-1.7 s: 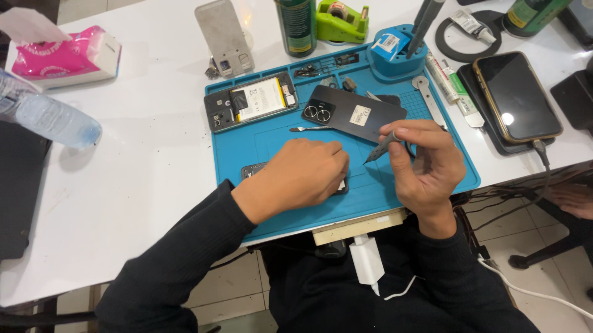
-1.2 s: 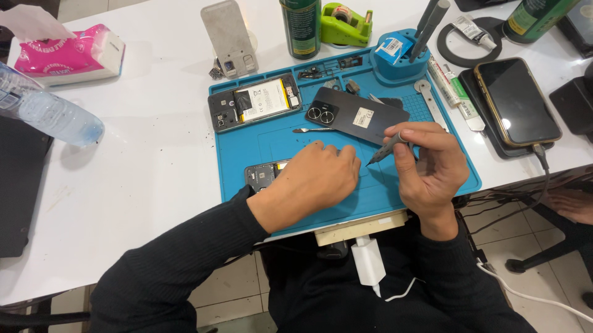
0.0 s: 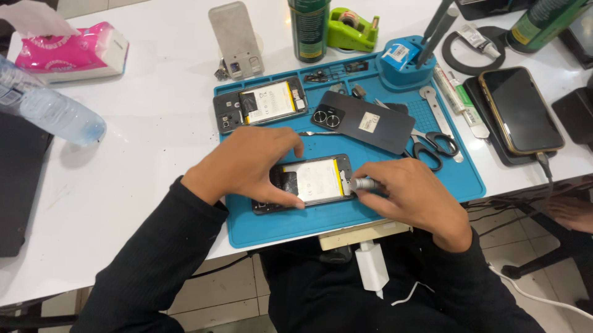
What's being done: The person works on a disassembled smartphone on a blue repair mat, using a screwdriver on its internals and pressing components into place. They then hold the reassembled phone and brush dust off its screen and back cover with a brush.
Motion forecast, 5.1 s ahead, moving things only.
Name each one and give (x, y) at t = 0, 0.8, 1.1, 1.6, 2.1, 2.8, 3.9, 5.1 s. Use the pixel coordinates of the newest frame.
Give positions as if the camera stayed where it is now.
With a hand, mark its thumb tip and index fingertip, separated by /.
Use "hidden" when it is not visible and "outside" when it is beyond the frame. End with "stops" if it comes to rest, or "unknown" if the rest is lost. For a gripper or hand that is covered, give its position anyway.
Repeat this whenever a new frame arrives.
gray precision screwdriver: (368, 185) (357, 181) (360, 178) (355, 179) (354, 176) (355, 177) (362, 169) (361, 170)
left hand: (302, 207)/(295, 156) (306, 215)/(294, 166) (306, 215)/(296, 164) (305, 216)/(297, 165) (306, 213)/(298, 163) (305, 213)/(294, 164) (328, 219)/(295, 167) (325, 214)/(298, 171)
right hand: (363, 197)/(357, 179) (355, 191)/(367, 179) (361, 192)/(358, 173) (355, 193)/(357, 177) (353, 190)/(354, 172) (356, 190)/(350, 174) (349, 183)/(363, 179) (350, 183)/(352, 174)

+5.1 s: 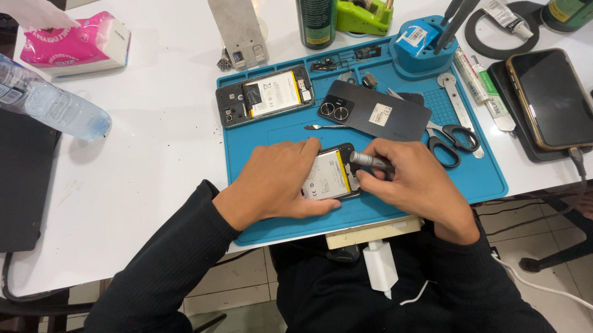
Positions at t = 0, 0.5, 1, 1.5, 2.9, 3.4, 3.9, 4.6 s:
gray precision screwdriver: (372, 162) (366, 164) (375, 161) (368, 162) (341, 166) (346, 168) (353, 138) (378, 136)
opened smartphone with exposed battery: (309, 179) (305, 175) (309, 173) (305, 179) (300, 176) (298, 178) (312, 203) (319, 197)
left hand: (334, 208)/(307, 163) (332, 201)/(305, 152) (326, 201)/(320, 137) (326, 205)/(313, 147) (324, 201)/(305, 150) (323, 204)/(306, 153) (327, 239)/(327, 182) (338, 230)/(335, 171)
right hand: (361, 176)/(364, 166) (354, 174)/(357, 165) (360, 171)/(353, 165) (354, 175)/(358, 171) (341, 181)/(351, 169) (345, 181)/(352, 168) (342, 148)/(350, 132) (367, 144)/(369, 133)

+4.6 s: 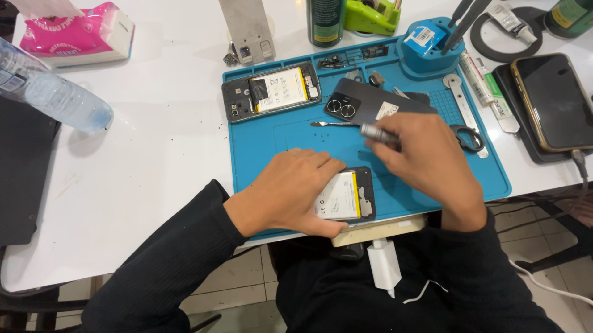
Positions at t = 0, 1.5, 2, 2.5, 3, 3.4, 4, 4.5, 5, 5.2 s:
gray precision screwdriver: (382, 136) (375, 118) (388, 123) (384, 128) (372, 131) (373, 145) stops
left hand: (340, 229)/(338, 170) (302, 202)/(304, 157) (310, 208)/(325, 162) (327, 188)/(331, 141) (351, 167)/(352, 138) (354, 167)/(370, 142) (350, 156)/(351, 148) (356, 163)/(353, 151) (357, 170)/(319, 161) (343, 174)/(317, 160)
right hand: (370, 144)/(373, 133) (366, 127)/(364, 103) (379, 140)/(392, 98) (372, 142)/(398, 102) (367, 150)/(378, 108) (370, 142)/(384, 128) (364, 145)/(376, 137) (371, 141)/(381, 128) (369, 147)/(377, 133) (371, 141)/(383, 133)

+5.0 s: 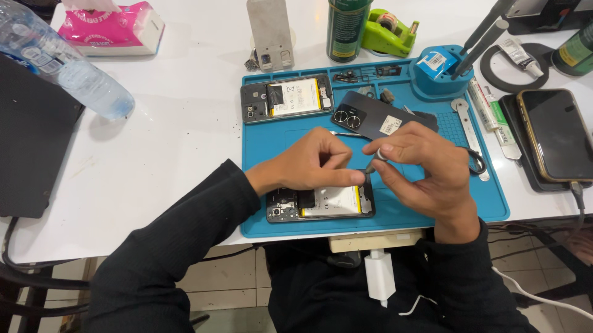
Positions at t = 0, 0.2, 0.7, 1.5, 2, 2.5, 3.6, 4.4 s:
gray precision screwdriver: (375, 162) (377, 160) (377, 162) (367, 162) (361, 187) (352, 192) (345, 194) (364, 184)
opened smartphone with exposed battery: (321, 197) (320, 197) (320, 196) (339, 195) (362, 193) (362, 189) (357, 190) (357, 193)
left hand: (360, 184)/(324, 171) (347, 186)/(323, 171) (330, 170)/(321, 154) (338, 221)/(295, 175) (355, 224)/(319, 172) (355, 225)/(344, 184) (318, 201)/(306, 214) (327, 216)/(324, 209)
right hand: (375, 163)/(384, 149) (377, 157)/(390, 150) (385, 155)/(399, 142) (376, 160)/(400, 157) (365, 187)/(387, 180) (355, 198)/(371, 189) (340, 203)/(352, 191) (362, 181)/(383, 170)

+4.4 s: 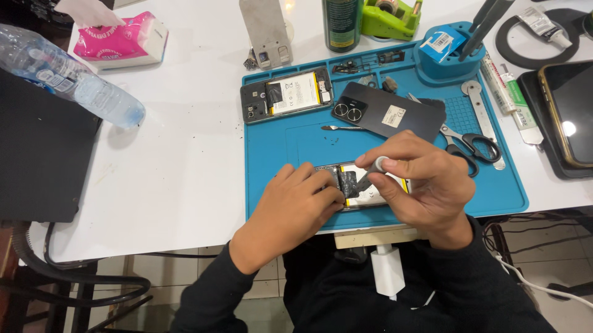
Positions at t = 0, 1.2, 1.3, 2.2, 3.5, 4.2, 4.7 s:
gray precision screwdriver: (369, 178) (381, 167) (379, 168) (347, 192) (338, 201) (339, 203) (345, 193)
left hand: (338, 209)/(334, 202) (332, 180)/(327, 173) (330, 159)/(326, 149) (312, 201)/(312, 188) (334, 217)/(334, 198) (325, 208)/(326, 200) (332, 205)/(326, 198)
right hand: (368, 174)/(388, 162) (386, 155)/(406, 147) (384, 155)/(404, 146) (343, 206)/(358, 188) (338, 213)/(346, 200) (340, 215)/(352, 203) (348, 207)/(361, 194)

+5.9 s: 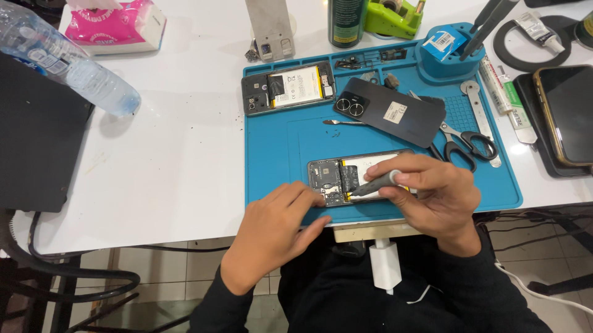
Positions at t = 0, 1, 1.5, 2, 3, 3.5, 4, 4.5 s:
gray precision screwdriver: (374, 185) (364, 225) (383, 216) (349, 193) (327, 193) (328, 184) (331, 187) (337, 179)
left hand: (326, 220)/(315, 207) (328, 217)/(324, 206) (323, 212)/(321, 205) (321, 213)/(306, 204) (309, 204)/(298, 210) stops
right hand: (383, 191)/(401, 175) (361, 235)/(351, 217) (377, 229)/(371, 220) (344, 202)/(346, 178) (327, 205)/(323, 189) (330, 205)/(307, 167) (337, 204)/(335, 184) (325, 190)/(335, 170)

